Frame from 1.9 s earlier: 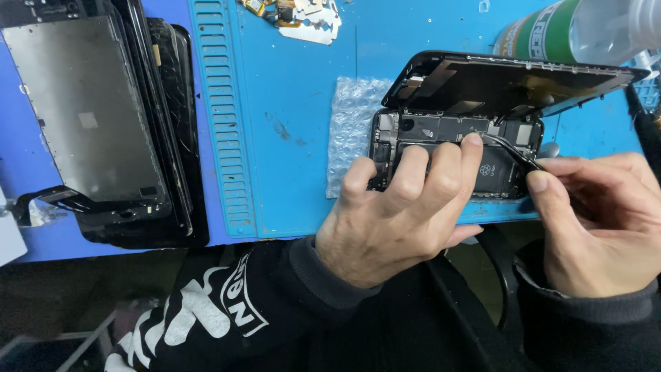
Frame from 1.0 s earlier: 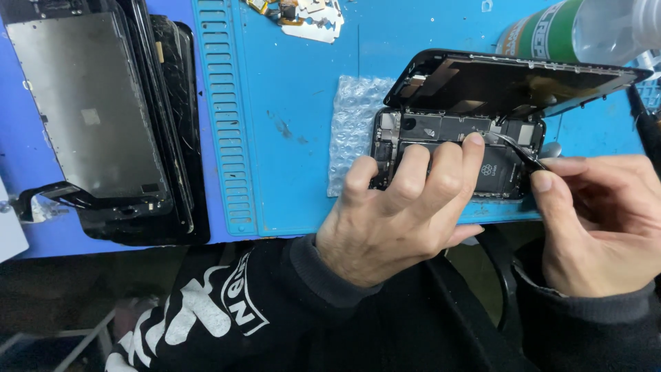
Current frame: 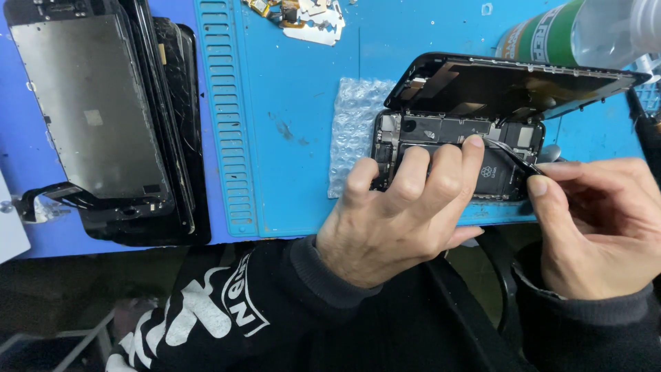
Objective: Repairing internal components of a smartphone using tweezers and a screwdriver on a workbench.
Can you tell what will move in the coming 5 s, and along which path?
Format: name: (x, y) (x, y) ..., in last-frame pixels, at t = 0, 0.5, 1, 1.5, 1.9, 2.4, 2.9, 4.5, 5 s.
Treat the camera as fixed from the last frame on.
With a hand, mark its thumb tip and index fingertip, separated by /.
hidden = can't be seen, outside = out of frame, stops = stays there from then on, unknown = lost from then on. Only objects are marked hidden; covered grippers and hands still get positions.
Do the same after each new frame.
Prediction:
curved black tweezers: (529, 167) (528, 169) (528, 169) (527, 168) (528, 168) (539, 170) (529, 167) (648, 162) (638, 164)
black precision screwdriver with silver cap: (550, 154) (550, 154) (550, 154) (550, 154) (550, 154) (550, 154) (550, 154) (550, 154) (589, 188)
left hand: (468, 222)/(462, 144) (470, 223)/(460, 144) (470, 223)/(462, 144) (469, 225)/(461, 144) (468, 223)/(461, 143) (471, 223)/(459, 144) (468, 225)/(461, 143) (477, 235)/(472, 156) (473, 241)/(468, 162)
right hand: (537, 173)/(550, 177) (537, 179)/(551, 179) (536, 177)/(548, 177) (536, 176)/(549, 178) (537, 184)/(548, 176) (544, 190)/(555, 188) (538, 185)/(549, 178) outside/(656, 187) (591, 190)/(600, 169)

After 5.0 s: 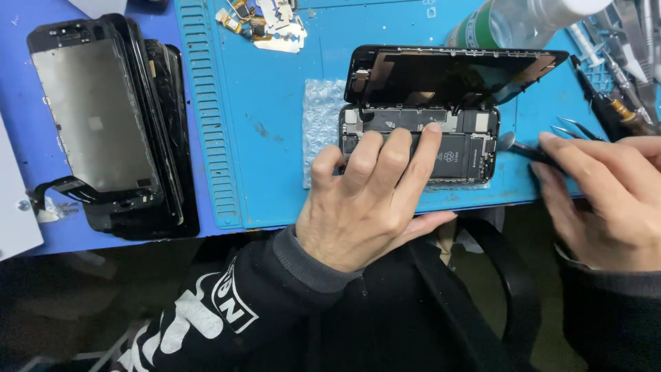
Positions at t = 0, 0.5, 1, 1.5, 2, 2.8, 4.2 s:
black precision screwdriver with silver cap: (539, 156) (573, 138) (525, 123) (520, 121) (531, 120) (521, 124) (629, 116)
left hand: (442, 214)/(423, 136) (437, 215)/(417, 135) (432, 204)/(413, 125) (429, 205)/(409, 128) (433, 208)/(410, 129) (432, 209)/(414, 126) (442, 209)/(420, 129)
right hand: (548, 162)/(546, 138) (607, 175)/(577, 170) (544, 126)/(541, 118) (535, 119)/(526, 111) (555, 142)/(563, 107) (550, 132)/(545, 119) (597, 147)/(591, 143)

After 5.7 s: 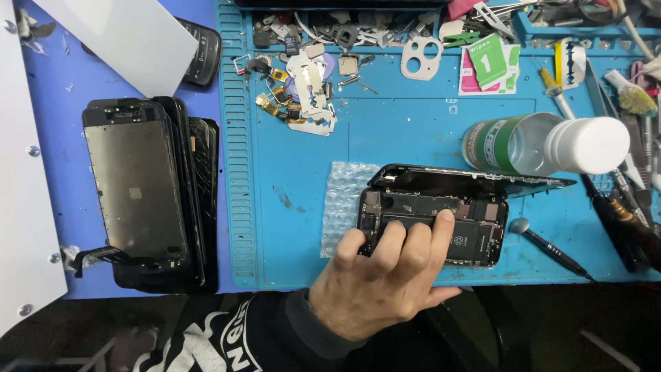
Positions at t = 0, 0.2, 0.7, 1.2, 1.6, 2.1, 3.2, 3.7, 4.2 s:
straight tweezers with silver tips: hidden hidden (544, 91) (516, 99) (513, 105) (511, 106) (547, 87) (555, 140) (567, 218)

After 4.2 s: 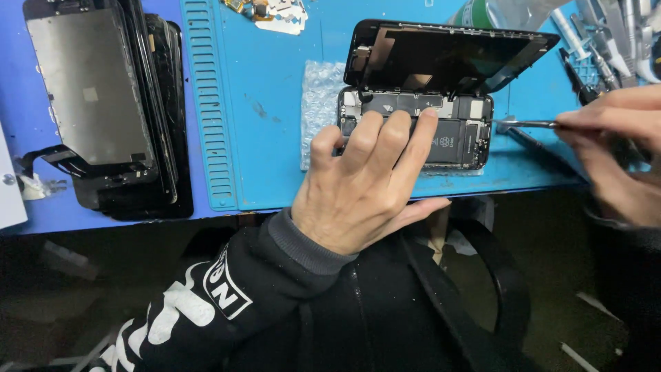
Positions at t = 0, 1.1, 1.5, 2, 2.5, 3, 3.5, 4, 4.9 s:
straight tweezers with silver tips: (553, 124) (498, 118) (500, 119) (499, 119) (504, 119) (521, 118) (500, 119) stops
right hand: (574, 135)/(558, 118) (515, 126)/(515, 102) (518, 128)/(513, 103) (513, 124)/(515, 103) (519, 129)/(518, 105) (527, 128)/(533, 113) (520, 127)/(523, 114) (517, 126)/(513, 112) (517, 131)/(512, 110)

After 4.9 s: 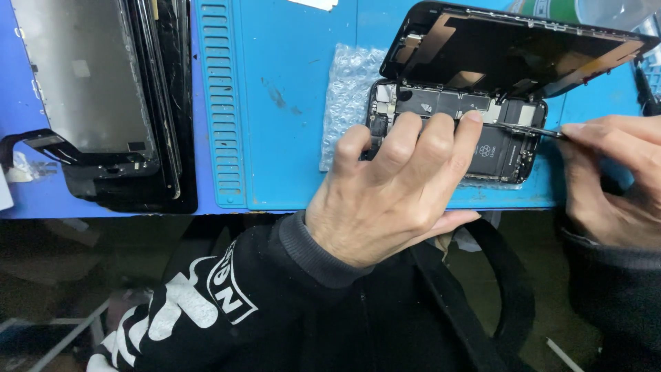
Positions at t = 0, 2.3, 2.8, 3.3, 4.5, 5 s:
black precision screwdriver with silver cap: hidden (583, 161) (636, 170) (626, 132) hidden hidden
straight tweezers with silver tips: (549, 132) (647, 134) hidden hidden hidden hidden
right hand: (571, 146)/(573, 123) (645, 173)/(657, 156) (608, 201)/(609, 170) (647, 199)/(648, 121) unknown

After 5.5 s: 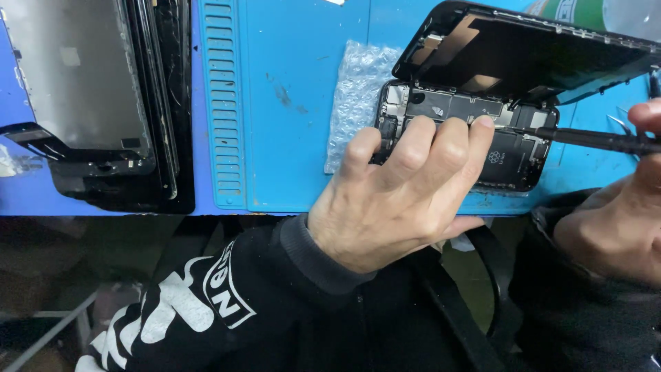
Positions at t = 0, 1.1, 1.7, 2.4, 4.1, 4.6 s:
black precision screwdriver with silver cap: (591, 138) (586, 138) (585, 141) outside (639, 122) (639, 122)
left hand: (468, 220)/(467, 125) (467, 219)/(461, 129) (467, 223)/(464, 133) (463, 217)/(467, 149) (505, 195)/(481, 118) (510, 186)/(493, 100)
right hand: (635, 161)/(623, 140) (634, 157)/(617, 145) (644, 148)/(611, 151) (660, 157)/(641, 133) unknown

